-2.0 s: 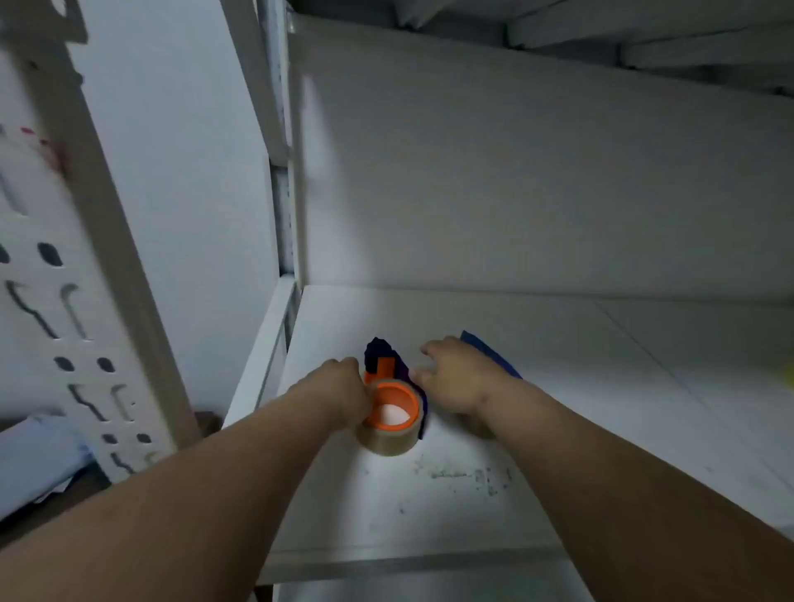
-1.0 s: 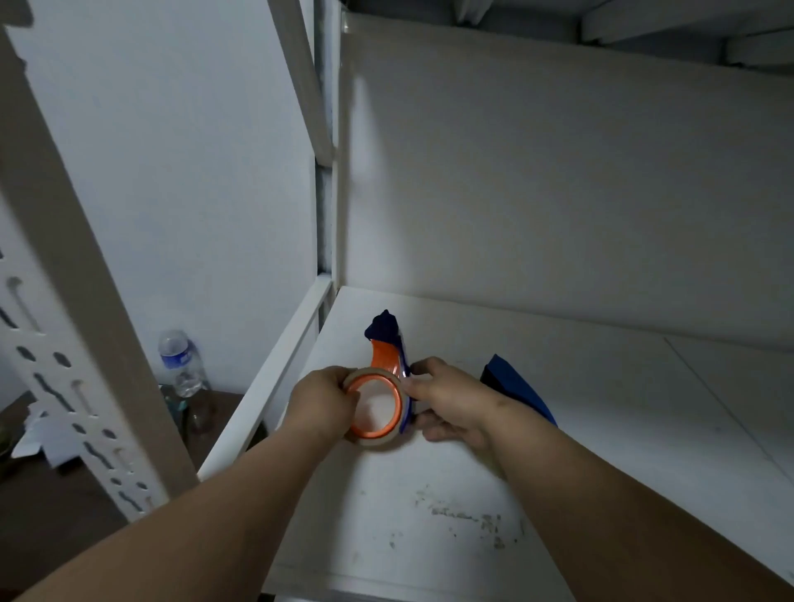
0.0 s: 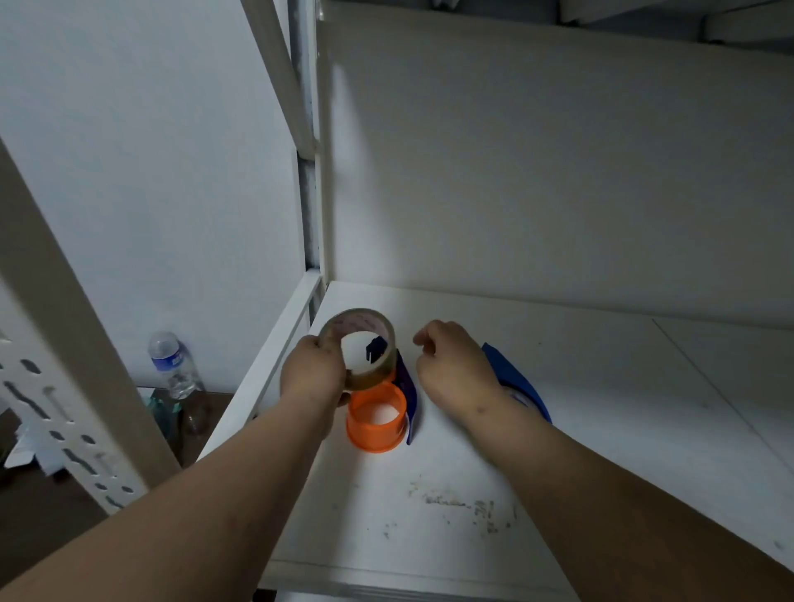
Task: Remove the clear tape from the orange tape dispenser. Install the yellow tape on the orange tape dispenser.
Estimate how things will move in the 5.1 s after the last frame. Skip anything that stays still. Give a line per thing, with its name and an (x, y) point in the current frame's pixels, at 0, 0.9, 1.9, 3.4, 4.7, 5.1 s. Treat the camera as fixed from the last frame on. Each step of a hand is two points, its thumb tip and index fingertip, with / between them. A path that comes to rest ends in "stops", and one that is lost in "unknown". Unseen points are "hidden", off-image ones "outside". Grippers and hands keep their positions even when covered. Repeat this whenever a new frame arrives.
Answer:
orange tape dispenser: (383, 403) (407, 336) outside outside outside outside
clear brownish tape roll: (359, 349) (361, 387) hidden hidden hidden hidden
left hand: (330, 327)/(338, 345) (347, 332)/(337, 352) outside outside outside outside
right hand: (428, 349)/(415, 333) (409, 366)/(418, 362) outside outside outside outside

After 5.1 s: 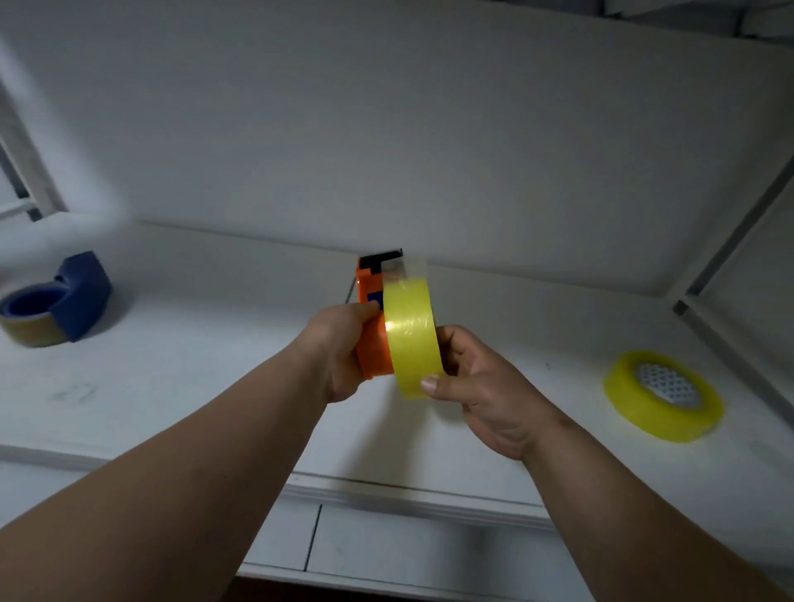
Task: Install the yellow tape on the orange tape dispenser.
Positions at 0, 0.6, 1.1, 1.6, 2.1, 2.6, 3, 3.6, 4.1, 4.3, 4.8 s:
orange tape dispenser: (373, 310) (234, 281) outside outside outside outside outside outside outside outside outside
yellow tape roll: (412, 335) (238, 343) outside outside outside outside outside outside outside outside outside
left hand: (377, 309)/(392, 317) (250, 283)/(285, 306) outside/(73, 306) outside outside outside outside outside outside outside outside
right hand: (422, 385)/(412, 342) (260, 377)/(268, 339) outside/(21, 319) outside outside outside outside outside outside outside outside

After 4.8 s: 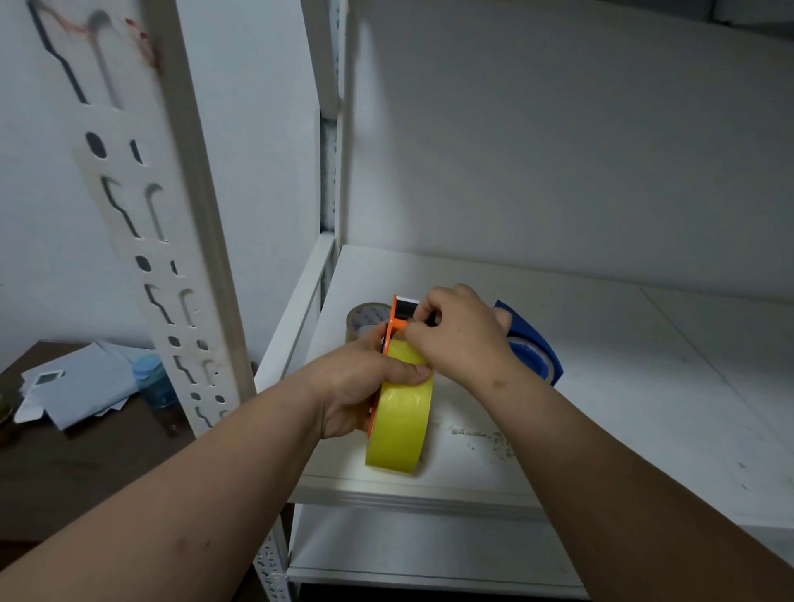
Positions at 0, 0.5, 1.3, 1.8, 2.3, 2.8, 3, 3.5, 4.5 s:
orange tape dispenser: (398, 323) (401, 320) (395, 324) (404, 325) (408, 326) (412, 324) (411, 324) (406, 327) (423, 330)
left hand: (428, 377)/(423, 336) (428, 371)/(419, 325) (430, 372)/(429, 330) (426, 364)/(431, 350) (425, 361)/(428, 354) (435, 337)/(416, 343) (434, 343)/(418, 343) (425, 336)/(406, 335) (436, 361)/(434, 358)
right hand: (411, 320)/(414, 325) (425, 313)/(429, 325) (408, 298)/(410, 307) (409, 316)/(428, 313) (412, 302)/(418, 305) (421, 312)/(433, 310) (414, 310)/(428, 309) (405, 303)/(418, 305) (447, 305)/(455, 312)

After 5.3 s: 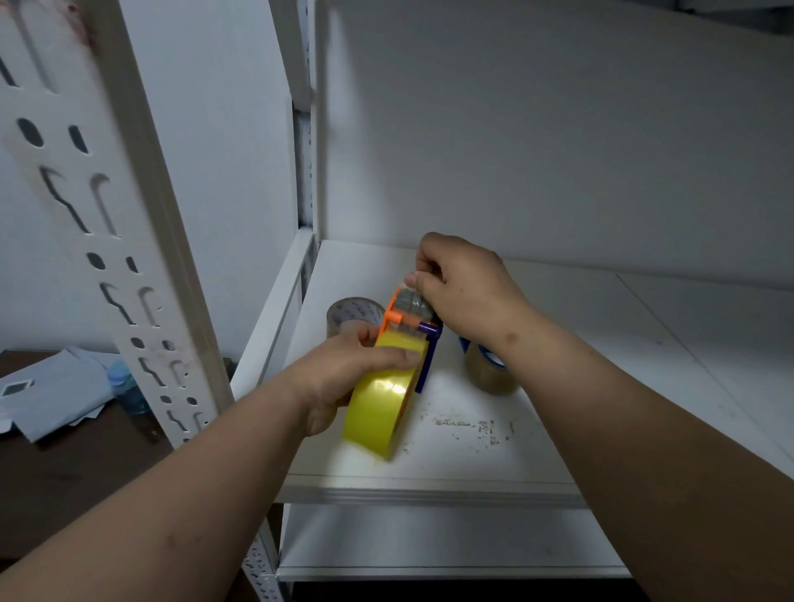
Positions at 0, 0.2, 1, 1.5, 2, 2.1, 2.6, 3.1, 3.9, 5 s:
orange tape dispenser: (407, 320) (409, 319) (406, 317) (407, 323) (401, 332) (400, 335) (382, 346) (394, 340) stops
yellow tape roll: (383, 393) (386, 388) (387, 382) (387, 390) (386, 404) (384, 406) (372, 412) (391, 394) (394, 378) (398, 384)
left hand: (424, 360)/(410, 343) (421, 358)/(408, 343) (411, 329)/(399, 330) (403, 351)/(401, 338) (397, 346)/(395, 340) (398, 350)/(397, 344) (368, 369)/(382, 352) (386, 364)/(396, 338) (383, 370)/(398, 342) (388, 362)/(406, 342)
right hand: (408, 267)/(423, 274) (410, 261)/(427, 268) (433, 204)/(451, 215) (433, 206)/(452, 218) (444, 207)/(460, 219) (445, 219)/(459, 230) (401, 314)/(409, 322) (401, 297)/(403, 316) (428, 318)/(414, 307) (434, 304)/(390, 304)

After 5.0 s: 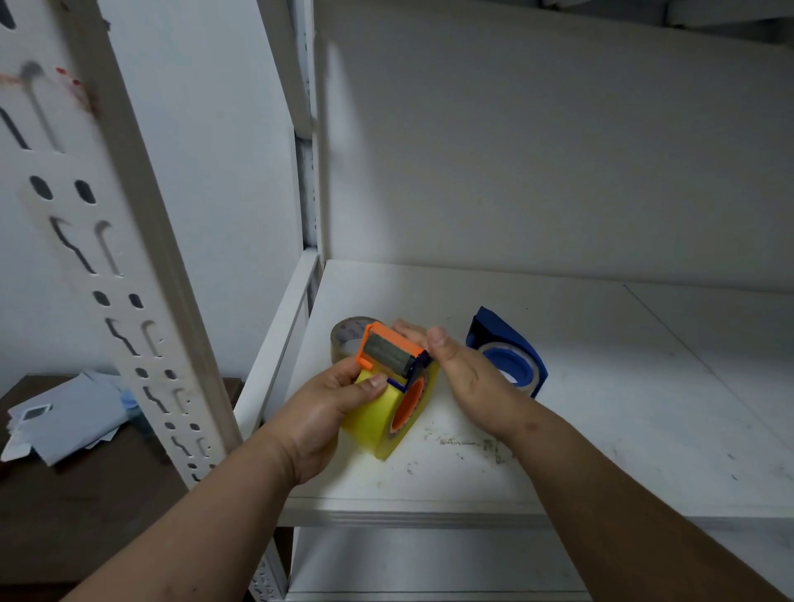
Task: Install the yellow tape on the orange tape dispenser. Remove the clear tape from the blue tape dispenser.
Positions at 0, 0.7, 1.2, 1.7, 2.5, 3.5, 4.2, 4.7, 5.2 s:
orange tape dispenser: (395, 364) (415, 354) (431, 356) (409, 338) (455, 333) (455, 333) (455, 333) (455, 333) hidden
blue tape dispenser: (506, 353) (506, 353) (506, 353) (506, 353) (513, 332) (519, 364) (457, 296) (584, 299) outside
clear brownish tape roll: (509, 371) (509, 371) (509, 371) (509, 371) (523, 345) (621, 353) (496, 323) (560, 335) (639, 350)
yellow tape roll: (390, 408) (407, 415) (422, 397) (401, 371) (440, 370) (440, 370) (440, 370) (440, 370) hidden
left hand: (388, 382)/(405, 361) (392, 342)/(396, 355) (401, 384)/(402, 376) (365, 356)/(357, 353) (439, 342)/(440, 333) (470, 320)/(468, 326) (416, 284)/(429, 286) (510, 283)/(534, 285) outside
right hand: (431, 325)/(389, 324) (415, 391)/(423, 361) (432, 384)/(461, 390) (425, 355)/(436, 351) (507, 349)/(511, 349) (576, 347)/(571, 347) (504, 347)/(500, 310) (588, 329)/(570, 316) outside

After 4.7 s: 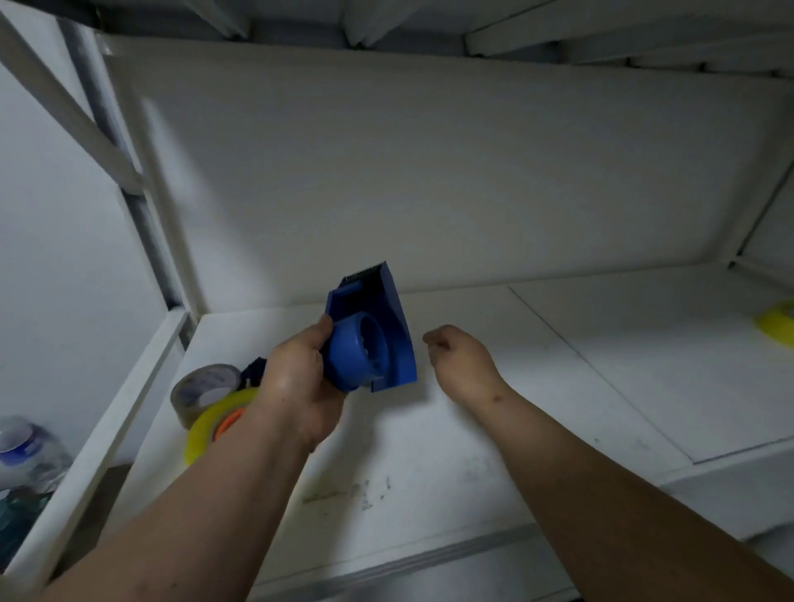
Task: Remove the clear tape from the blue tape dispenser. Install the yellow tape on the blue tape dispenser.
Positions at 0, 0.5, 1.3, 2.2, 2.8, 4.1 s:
blue tape dispenser: (368, 331) (679, 361) outside outside (776, 303) (753, 280)
clear brownish tape roll: (397, 362) (462, 364) hidden hidden hidden hidden
yellow tape roll: (778, 323) (778, 323) (778, 323) (778, 323) (785, 336) (777, 303)
left hand: (333, 319)/(356, 317) (646, 349)/(670, 349) outside (786, 289)/outside (765, 295)/(760, 298) (734, 273)/(752, 277)
right hand: (437, 347)/(424, 336) (709, 361)/(688, 356) outside outside outside outside

